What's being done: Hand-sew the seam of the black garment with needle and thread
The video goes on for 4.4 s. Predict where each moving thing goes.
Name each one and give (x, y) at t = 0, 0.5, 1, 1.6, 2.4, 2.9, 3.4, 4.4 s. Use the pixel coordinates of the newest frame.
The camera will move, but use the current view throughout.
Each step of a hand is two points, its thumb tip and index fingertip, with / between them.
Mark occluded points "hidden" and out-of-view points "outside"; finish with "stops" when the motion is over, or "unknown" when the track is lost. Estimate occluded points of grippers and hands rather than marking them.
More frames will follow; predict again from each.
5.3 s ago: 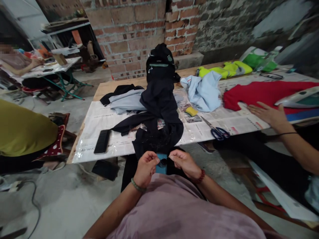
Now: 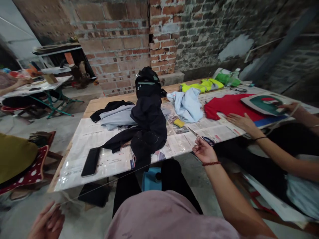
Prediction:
sewing needle with thread: (196, 138) (197, 140) (204, 141) (211, 140) (205, 143) (208, 144) (224, 144) (183, 154)
left hand: (57, 208)/(54, 206) (65, 206)/(62, 204) (84, 204)/(86, 199) (83, 197)/(85, 196) (78, 203)/(81, 201) (78, 203)/(81, 201) (94, 193)/(96, 187) (146, 148)/(143, 149)
right hand: (199, 139)/(198, 139) (200, 141)/(199, 141) (211, 138)/(211, 136) (219, 138)/(219, 136) (210, 138)/(214, 137) unknown

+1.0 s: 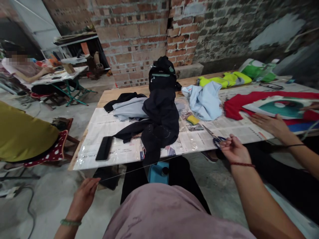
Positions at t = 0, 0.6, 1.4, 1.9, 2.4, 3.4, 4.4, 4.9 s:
black garment: (160, 121) (160, 121) (160, 121) (160, 121) (160, 121) (161, 119) (154, 136) (156, 137)
sewing needle with thread: (224, 139) (234, 140) (226, 142) (228, 143) (251, 145) (197, 151) (166, 136) (167, 124)
left hand: (99, 184)/(100, 180) (98, 179)/(99, 178) (93, 182)/(95, 181) (93, 182)/(95, 181) (107, 176)/(109, 171) (157, 141)/(153, 142) (129, 190)/(136, 192) (131, 190)/(137, 180)
right hand: (230, 138)/(232, 136) (241, 138)/(242, 136) (231, 138)/(235, 137) unknown

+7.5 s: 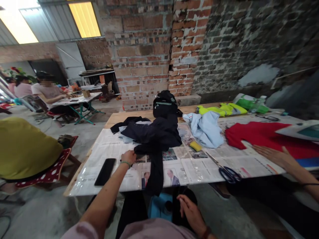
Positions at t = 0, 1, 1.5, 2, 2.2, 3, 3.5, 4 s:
black garment: (155, 138) (159, 136) (156, 130) (153, 142) (152, 145) (151, 147) (156, 148) (159, 150)
sewing needle with thread: (178, 196) (183, 197) (188, 197) (187, 198) (186, 189) (177, 148) (196, 162) (168, 201)
left hand: (138, 153)/(136, 154) (149, 147)/(147, 136) (148, 102)/(148, 105) (136, 144)/(133, 138) (141, 175)/(140, 168) (125, 162)/(127, 159) (132, 195)/(136, 196) (145, 199)/(149, 196)
right hand: (180, 198)/(177, 199) (184, 198)/(180, 199) (189, 198)/(185, 199) (188, 200)/(185, 201) (185, 192)/(183, 193) (177, 149)/(175, 151) (196, 161)/(194, 162) (171, 200)/(166, 202)

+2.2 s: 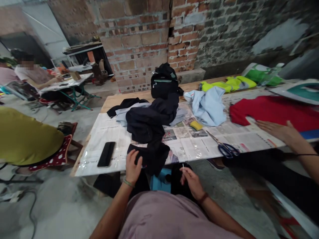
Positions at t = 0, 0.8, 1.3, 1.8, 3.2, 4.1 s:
black garment: (149, 127) (149, 129) (153, 130) (155, 132) (155, 130) (157, 128)
sewing needle with thread: (183, 167) (176, 129) (195, 141) (166, 180) hidden hidden
left hand: (139, 157)/(138, 151) (122, 146)/(124, 143) (131, 175)/(135, 176) (143, 178)/(148, 175) (166, 178)/(167, 175) (168, 175)/(170, 174)
right hand: (183, 169)/(180, 170) (175, 130)/(173, 133) (195, 140)/(193, 141) (168, 180)/(164, 180) (173, 134)/(177, 137) (180, 131)/(182, 132)

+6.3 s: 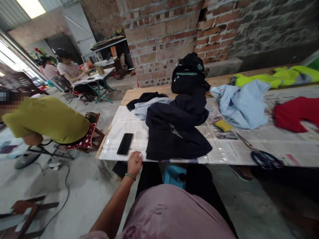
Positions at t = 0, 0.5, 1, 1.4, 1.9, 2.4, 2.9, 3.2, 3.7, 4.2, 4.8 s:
sewing needle with thread: hidden hidden hidden (209, 147) (203, 144) (198, 146) (206, 145) (204, 149) (204, 149) stops
left hand: (140, 157)/(141, 153) (146, 152)/(148, 150) (146, 158)/(149, 156) (190, 159)/(190, 149) (186, 152)/(189, 151) (184, 149)/(183, 152) (187, 149)/(187, 149) (187, 157)/(187, 153) (189, 158)/(190, 148) (187, 157)/(189, 153) (186, 153)/(188, 152)

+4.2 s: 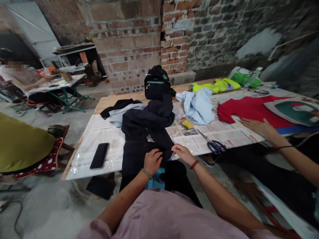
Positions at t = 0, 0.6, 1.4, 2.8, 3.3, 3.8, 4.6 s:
sewing needle with thread: (172, 148) (172, 148) (168, 157) (164, 154) (163, 153) (163, 155) (160, 153)
right hand: (173, 149)/(172, 150) (173, 149)/(171, 149) (171, 157)/(168, 158) (167, 159)/(164, 158) (166, 158)/(164, 158) (165, 155)/(164, 158) (163, 146)/(161, 146)

